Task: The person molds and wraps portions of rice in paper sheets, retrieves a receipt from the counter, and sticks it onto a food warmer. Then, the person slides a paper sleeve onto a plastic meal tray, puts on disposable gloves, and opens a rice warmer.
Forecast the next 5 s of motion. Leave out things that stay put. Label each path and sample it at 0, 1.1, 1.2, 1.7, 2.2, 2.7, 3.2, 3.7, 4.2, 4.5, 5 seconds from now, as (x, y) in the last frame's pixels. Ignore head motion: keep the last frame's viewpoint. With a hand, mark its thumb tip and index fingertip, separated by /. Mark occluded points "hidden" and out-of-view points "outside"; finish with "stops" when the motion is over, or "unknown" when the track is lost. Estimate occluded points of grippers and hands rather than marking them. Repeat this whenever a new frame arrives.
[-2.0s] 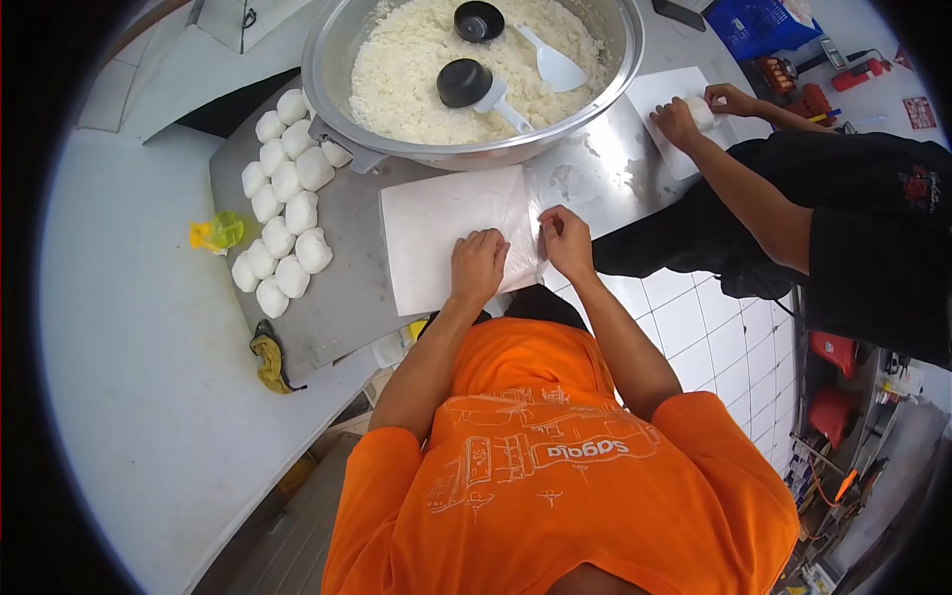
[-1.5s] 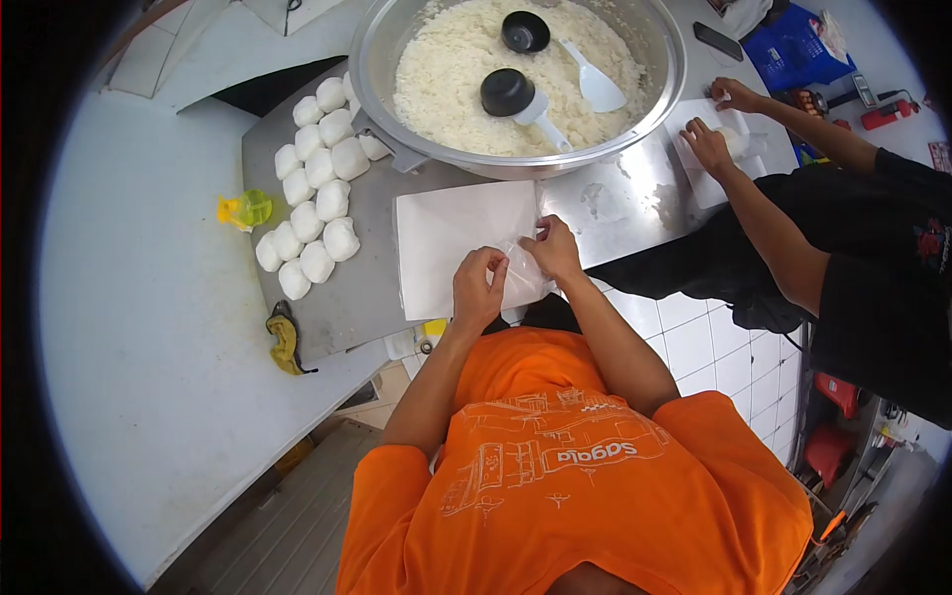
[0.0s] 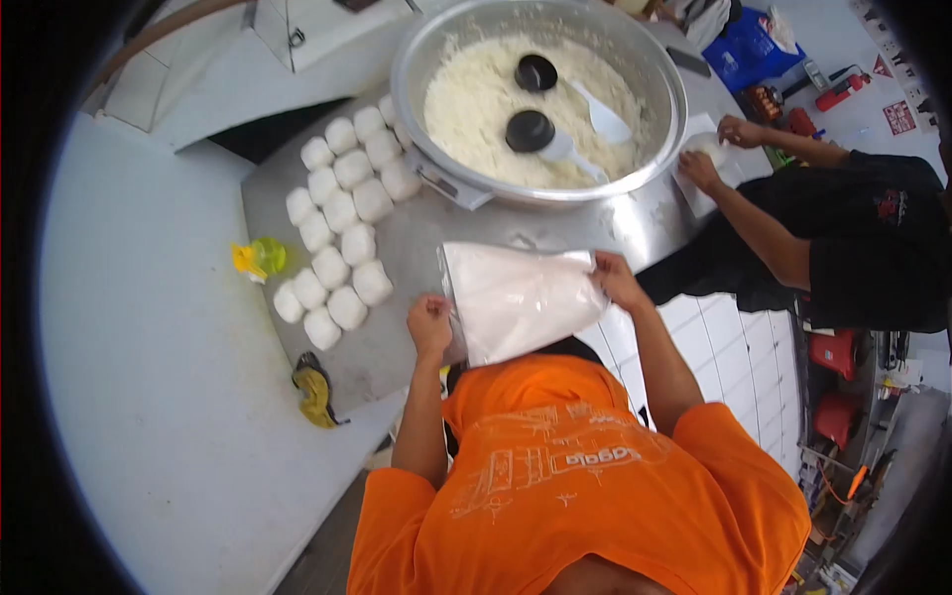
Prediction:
stack of white paper sheets: (521, 300) (596, 262) (595, 263) (540, 300) (534, 305) (537, 311) (512, 278) (491, 272) stops
clear plastic bag: (506, 302) (454, 314) (453, 325) (400, 402) (456, 398) (448, 374) (439, 349) (432, 323) (394, 379) (636, 415) (768, 468)
left hand: (447, 302)/(443, 303) (391, 357)/(400, 362) (388, 374)/(394, 375) (361, 449)/(363, 443) (497, 421)/(468, 409) (530, 341)/(521, 340) (480, 280)/(461, 278) (411, 246)/(393, 241) (385, 385)/(348, 344) (642, 451)/(647, 423) (765, 474)/(774, 463)
right hand: (586, 274)/(577, 263) (654, 247)/(649, 248) (655, 249)/(648, 251) (557, 254)/(565, 237) (531, 261)/(541, 254) (536, 254)/(545, 254) (672, 252)/(668, 262) (605, 324)/(604, 332) (597, 351)/(577, 381) (651, 400)/(621, 418) (763, 468)/(762, 470)

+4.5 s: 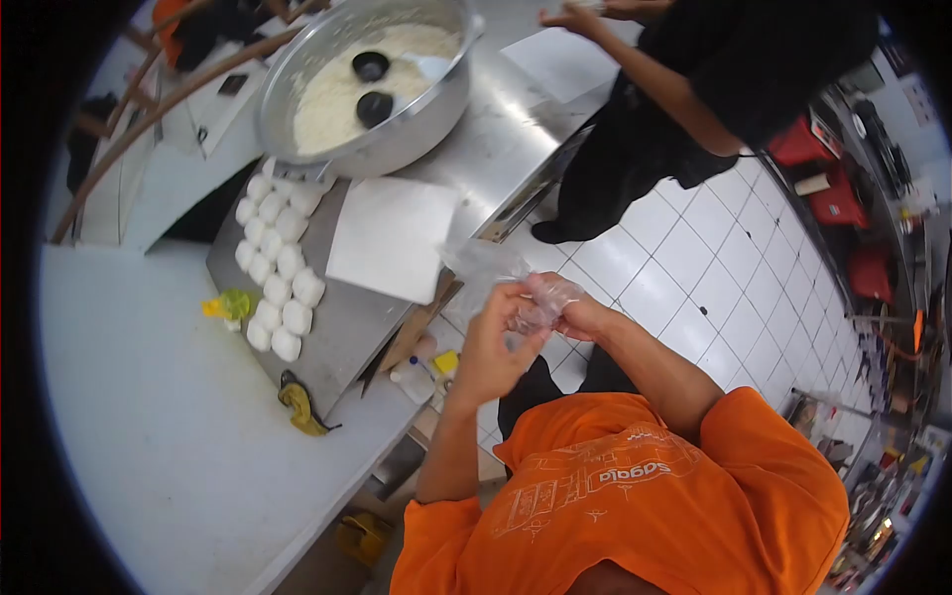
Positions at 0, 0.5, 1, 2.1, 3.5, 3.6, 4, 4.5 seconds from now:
clear plastic bag: (518, 290) (786, 325) (836, 269) (816, 68) (757, 28) (754, 27) (752, 26) hidden
round metal pot lid: hidden hidden (768, 26) (768, 26) (761, 24) (761, 25) outside outside
left hand: (542, 331)/(529, 292) (784, 332)/(789, 316) (840, 270)/(841, 266) (826, 74)/(822, 60) (740, 19)/(737, 23) (738, 19)/(736, 23) outside outside
right hand: (532, 269)/(512, 304) (780, 328)/(779, 330) (833, 282)/(830, 274) (809, 72)/(805, 66) (762, 30)/(761, 33) (759, 30)/(758, 32) (759, 31)/(758, 33) (751, 30)/(752, 33)

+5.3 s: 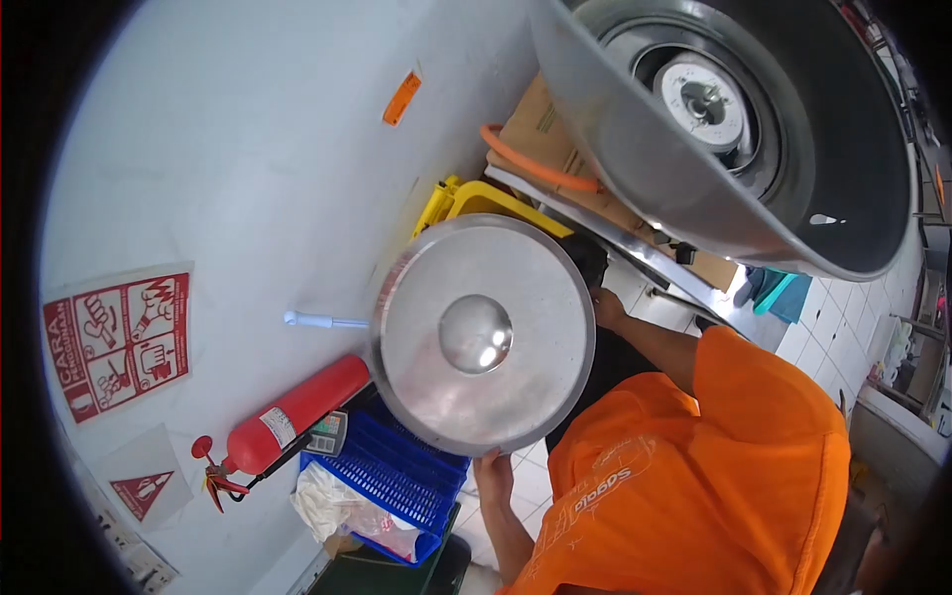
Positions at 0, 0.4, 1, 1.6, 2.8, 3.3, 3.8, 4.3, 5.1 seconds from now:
round metal pot lid: (480, 335) (520, 306) stops
left hand: (498, 450)/(483, 423) (546, 377)/(549, 364) (639, 390)/(639, 397) (877, 391)/(881, 374) (902, 222)/(897, 217) (926, 274)/(925, 272) (919, 360)/(918, 360) (908, 372)/(906, 369) (848, 534)/(847, 534)
right hand: (587, 299)/(585, 299) (657, 353)/(654, 349) (739, 405)/(734, 404) (843, 338)/(839, 335) unknown

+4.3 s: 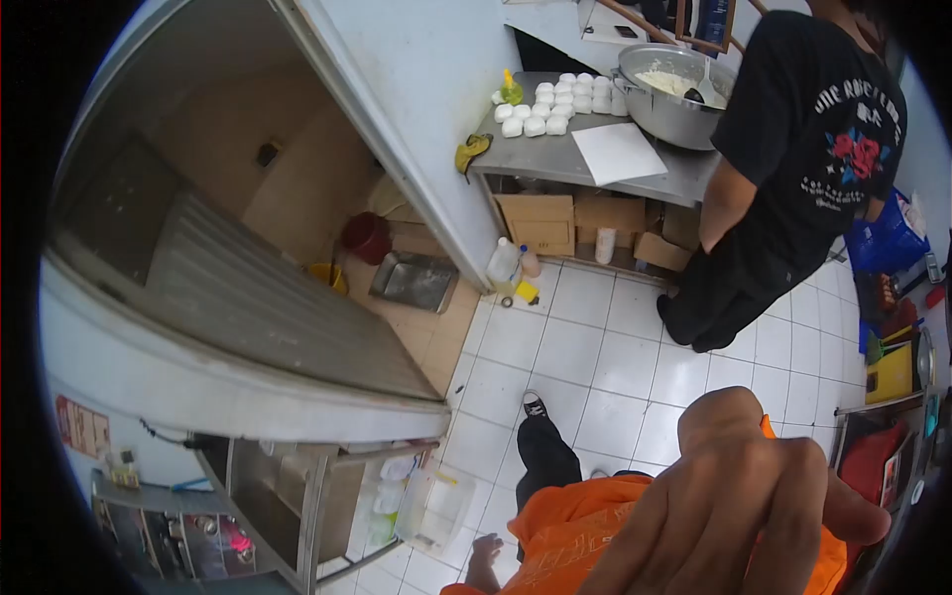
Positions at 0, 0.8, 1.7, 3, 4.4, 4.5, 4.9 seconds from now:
small black bowl: hidden (647, 51) (667, 25) (667, 85) (679, 41) (680, 40) (687, 51)
white rice paddle: hidden hidden (677, 66) (685, 113) (688, 65) (680, 65) (686, 70)
left hand: (499, 530)/(500, 529) (576, 161)/(575, 162) (666, 56)/(671, 39) (656, 100)/(666, 95) (677, 62)/(678, 45) (680, 61)/(679, 39) (680, 70)/(678, 39)
right hand: (859, 540)/outside (672, 102)/(672, 107) (675, 46)/(676, 38) (692, 103)/(693, 106) (699, 62)/(698, 55) (688, 61)/(687, 55) (700, 67)/(698, 62)

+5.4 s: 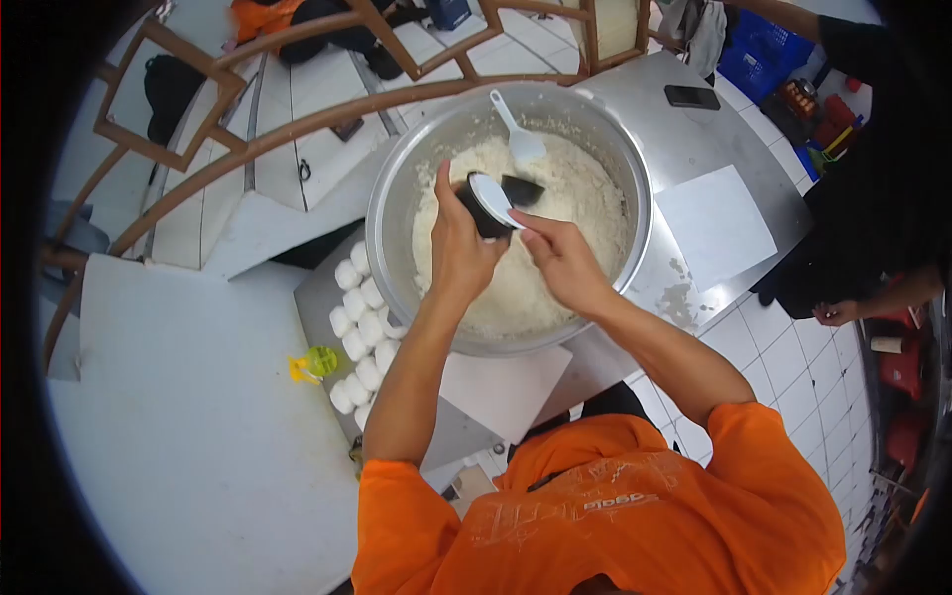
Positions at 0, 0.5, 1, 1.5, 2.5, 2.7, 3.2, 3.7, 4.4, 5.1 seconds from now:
small black bowl: (485, 205) (399, 401) (395, 396) (447, 378) hidden hidden hidden hidden hidden hidden
white rice paddle: (495, 202) (574, 171) (529, 300) (529, 300) hidden hidden hidden hidden hidden hidden
left hand: (503, 227)/(440, 160) (430, 415)/(388, 385) (438, 398)/(376, 381) (459, 412)/(453, 406) (649, 513)/(650, 508) (641, 537)/(641, 530) (737, 571)/(738, 566) outside outside unknown
right hand: (539, 223)/(522, 205) (594, 201)/(571, 184) (592, 290)/(591, 250) (570, 473)/(577, 455) outside unknown

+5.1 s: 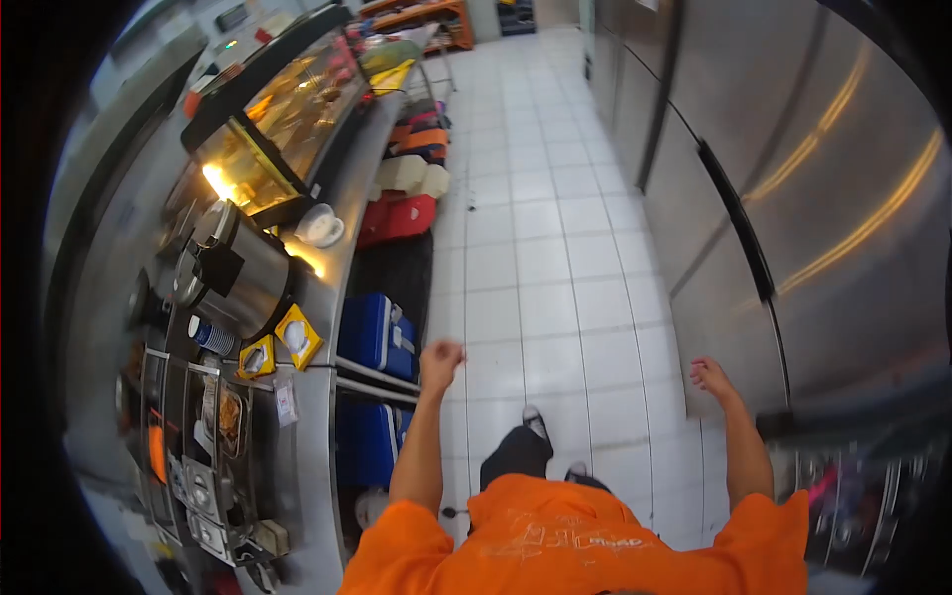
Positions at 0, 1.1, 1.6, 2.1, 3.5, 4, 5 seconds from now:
left hand: (458, 344)/(460, 349) (454, 162)/(454, 169) (454, 107)/(452, 112) (466, 59)/(465, 61) (432, 34)/(431, 37) (408, 16)/(407, 17) (403, 7)/(402, 6)
right hand: (695, 365)/(692, 365) (542, 127)/(542, 131) (544, 99)/(544, 101) (519, 52)/(520, 54) outside (431, 9)/(431, 9) (402, 5)/(403, 4)

